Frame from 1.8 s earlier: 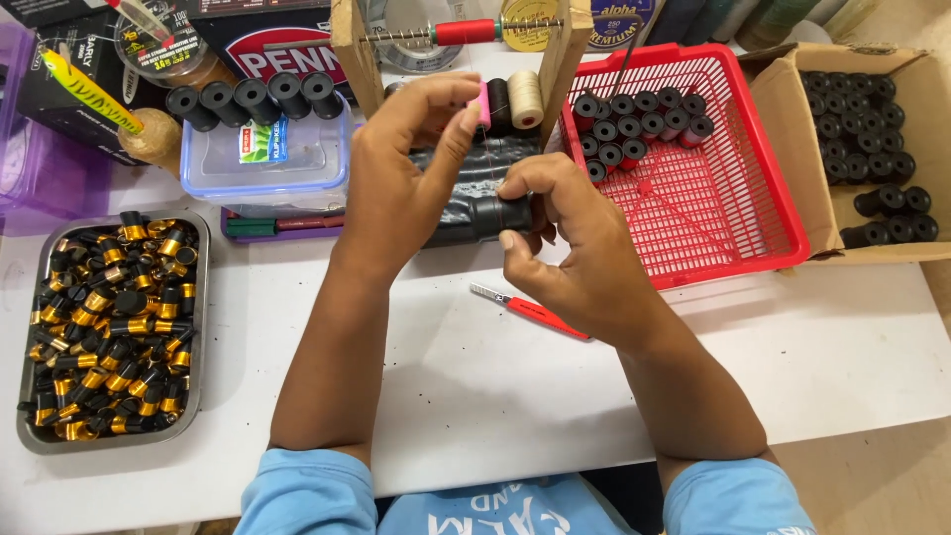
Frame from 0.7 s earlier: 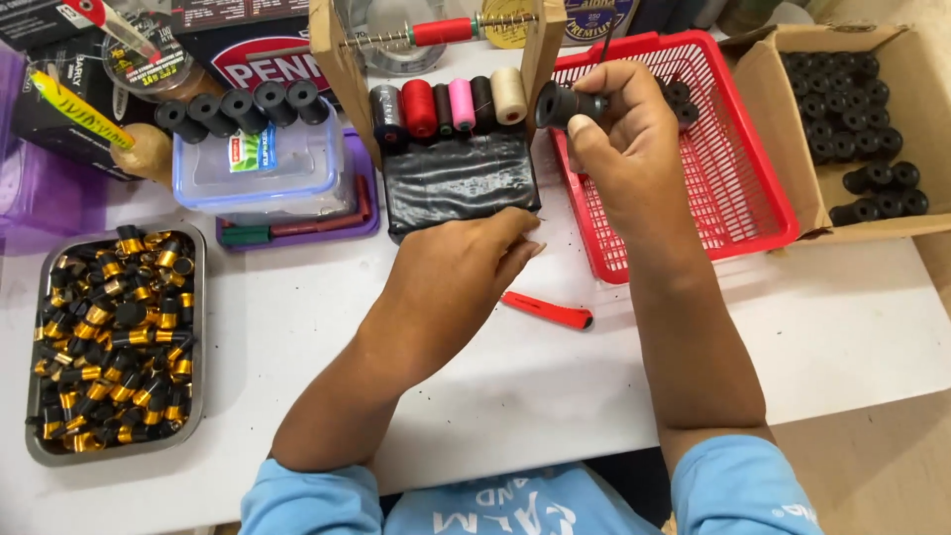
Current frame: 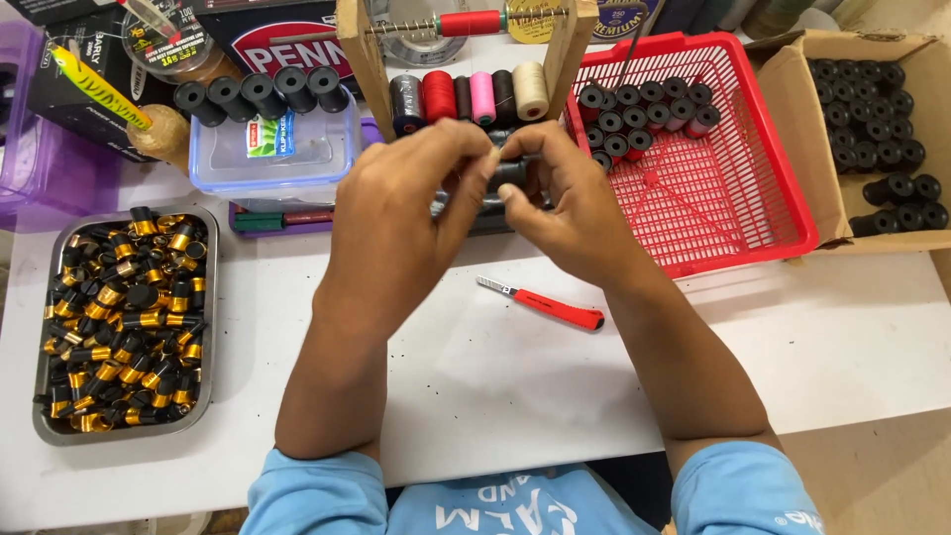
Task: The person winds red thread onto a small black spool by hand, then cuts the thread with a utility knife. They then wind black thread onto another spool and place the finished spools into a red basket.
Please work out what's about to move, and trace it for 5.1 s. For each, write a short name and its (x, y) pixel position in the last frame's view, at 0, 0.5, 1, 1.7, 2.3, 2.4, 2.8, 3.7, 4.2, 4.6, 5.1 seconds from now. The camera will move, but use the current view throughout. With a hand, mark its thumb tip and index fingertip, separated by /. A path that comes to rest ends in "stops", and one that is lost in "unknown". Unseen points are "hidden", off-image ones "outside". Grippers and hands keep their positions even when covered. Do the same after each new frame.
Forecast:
small black spool: (508, 178) (493, 205) (604, 123) (522, 158) (504, 195) (507, 195) (576, 150) (539, 152) (513, 193) (523, 189) (578, 120)
left hand: (485, 163)/(484, 165) (481, 122)/(474, 134) (552, 175)/(539, 179) (511, 178)/(512, 178) (487, 141)/(482, 147) (490, 141)/(486, 146) (528, 169)/(523, 166) (525, 184)/(523, 185) (497, 150)/(491, 158) (513, 152)/(503, 165) (563, 167)/(573, 144)
right hand: (503, 191)/(503, 159) (502, 227)/(498, 192) (609, 143)/(624, 103) (525, 174)/(529, 141) (510, 215)/(507, 182) (514, 214)/(511, 180) (586, 172)/(598, 131) (538, 177)/(544, 139) (518, 210)/(514, 179) (532, 207)/(533, 173) (581, 144)/(595, 107)

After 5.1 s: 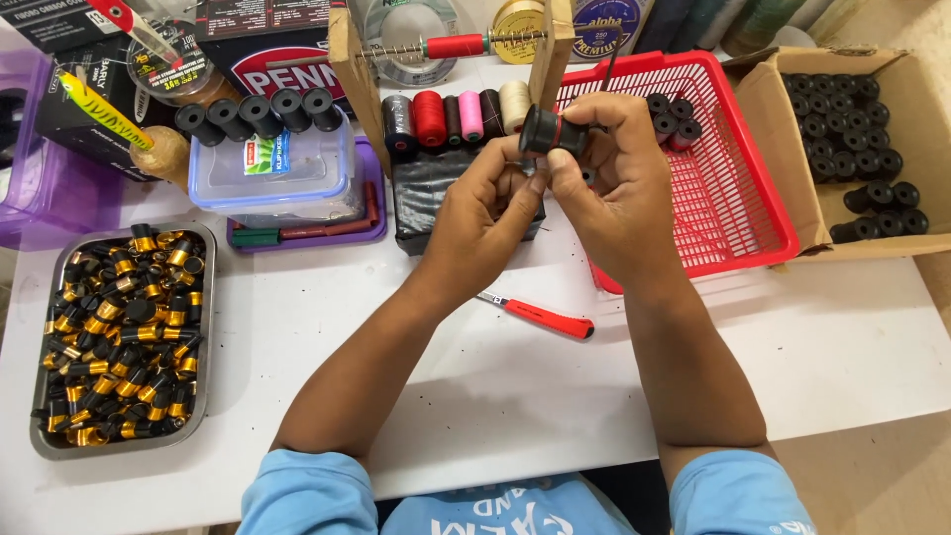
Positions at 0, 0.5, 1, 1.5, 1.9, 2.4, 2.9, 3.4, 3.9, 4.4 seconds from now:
small black spool: (554, 134) (516, 139) (582, 227) (578, 225) (582, 225) (576, 222) (530, 152) (582, 132) (561, 145) (525, 202)
left hand: (542, 178)/(552, 157) (517, 150)/(534, 148) (596, 225)/(595, 224) (592, 235)/(598, 239) (588, 238)/(598, 246) (579, 230)/(590, 225) (525, 172)/(539, 149) (543, 218)/(543, 196) (504, 212)/(500, 208) (476, 161)/(468, 168)
right hand: (558, 156)/(569, 121) (521, 157)/(534, 130) (580, 287)/(550, 198) (578, 271)/(568, 214) (587, 237)/(577, 225) (587, 246)/(557, 201) (538, 177)/(533, 135) (590, 160)/(601, 113) (576, 162)/(567, 127) (544, 222)/(525, 181)

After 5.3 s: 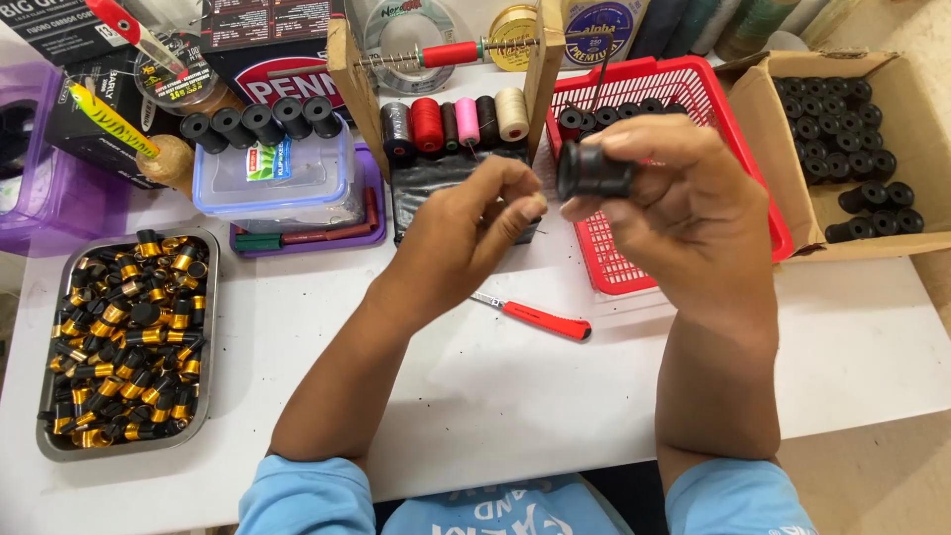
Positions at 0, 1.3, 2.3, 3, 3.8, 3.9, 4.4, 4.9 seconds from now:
small black spool: (596, 172) (522, 222) (628, 190) (574, 158) (514, 248) (519, 249) (642, 199) (637, 123)
left hand: (535, 207)/(532, 191) (472, 178)/(466, 180) (540, 272)/(514, 148) (507, 291)/(502, 288) (464, 164)/(457, 173) (473, 163)/(464, 171) (518, 202)/(520, 172) (534, 296)/(531, 262)
right hand: (601, 204)/(615, 152) (540, 249)/(520, 203) (648, 220)/(657, 168) (584, 175)/(589, 145) (535, 277)/(521, 229) (541, 279)/(527, 230) (668, 236)/(680, 171) (658, 134)/(658, 105)

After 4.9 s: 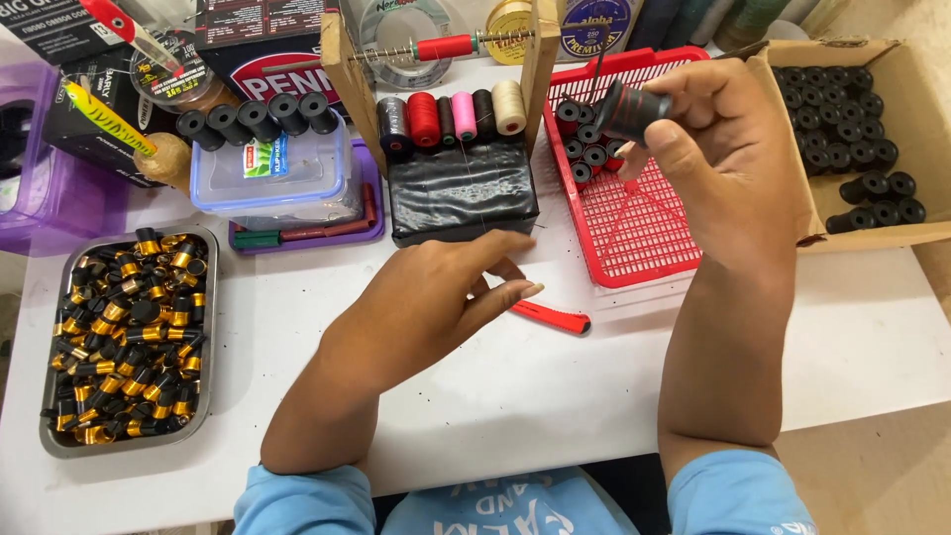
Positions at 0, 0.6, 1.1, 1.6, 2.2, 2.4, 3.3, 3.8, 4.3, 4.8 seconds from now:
small black spool: (635, 113) (507, 204) (509, 217) (544, 243) (659, 123) (628, 124) (503, 248) (666, 292) (637, 114) (532, 163)
left hand: (532, 289)/(530, 254) (442, 197)/(444, 194) (453, 150)/(452, 156) (488, 165)/(482, 171) (541, 291)/(551, 215) (534, 305)/(541, 260) (425, 171)/(428, 178) (482, 196)/(486, 207) (513, 303)/(511, 270) (468, 292)/(464, 290)
right hand: (656, 123)/(656, 94) (524, 221)/(513, 187) (527, 248)/(511, 202) (572, 261)/(553, 222) (703, 135)/(684, 95) (661, 121)/(647, 99) (524, 267)/(508, 232) (721, 298)/(696, 244) (681, 111)/(660, 92) (546, 161)/(539, 145)

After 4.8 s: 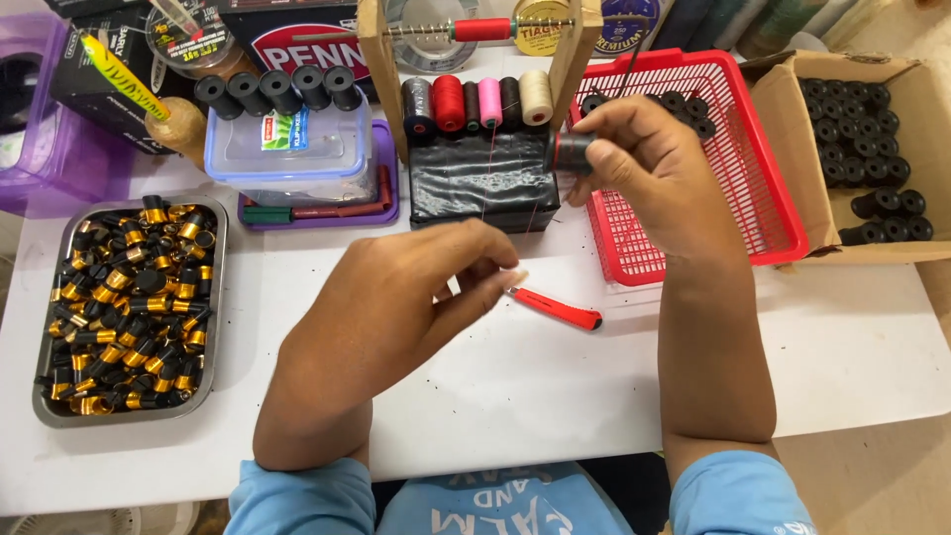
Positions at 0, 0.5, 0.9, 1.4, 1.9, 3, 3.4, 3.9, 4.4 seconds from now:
small black spool: (574, 152) (528, 234) (579, 240) (738, 129) (601, 140) (536, 231) (678, 222) (636, 132) (521, 200)
left hand: (512, 277)/(507, 275) (470, 147)/(464, 153) (512, 159)/(502, 164) (556, 263)/(560, 192) (530, 270)/(533, 267) (488, 157)/(479, 164) (537, 205)/(539, 181) (550, 315)/(549, 279) (475, 213)/(473, 211)
right hand: (589, 150)/(582, 134) (550, 249)/(533, 220) (608, 256)/(588, 213) (794, 136)/(770, 106) (619, 139)/(613, 123) (558, 245)/(542, 220) (734, 232)/(717, 189) (670, 132)/(657, 115) (541, 208)/(531, 183)

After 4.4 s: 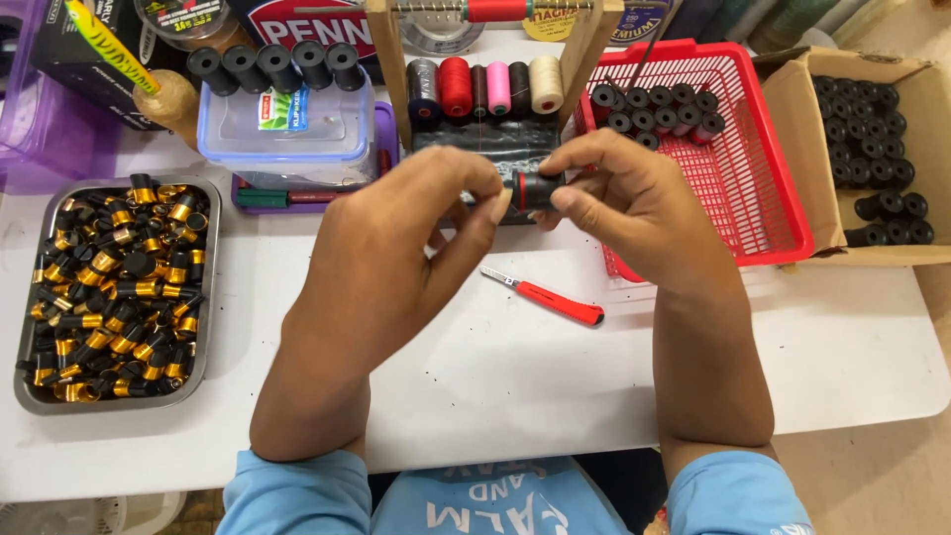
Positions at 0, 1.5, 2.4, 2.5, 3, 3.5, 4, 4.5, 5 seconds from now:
small black spool: (536, 190) (693, 125) (528, 201) (524, 211) (550, 221) (718, 187) (673, 116) (535, 190) (535, 234)
left hand: (495, 203)/(493, 201) (560, 270)/(564, 224) (491, 171)/(490, 174) (486, 152)/(484, 156) (510, 141)/(496, 150) (548, 199)/(554, 178) (554, 291)/(557, 259) (492, 191)/(488, 192) (497, 150)/(486, 156)
right hand: (558, 199)/(548, 173) (717, 141)/(727, 107) (544, 223)/(538, 183) (541, 233)/(534, 190) (567, 249)/(559, 207) (752, 221)/(765, 160) (692, 125)/(706, 99) (551, 215)/(549, 176) (551, 250)/(544, 217)

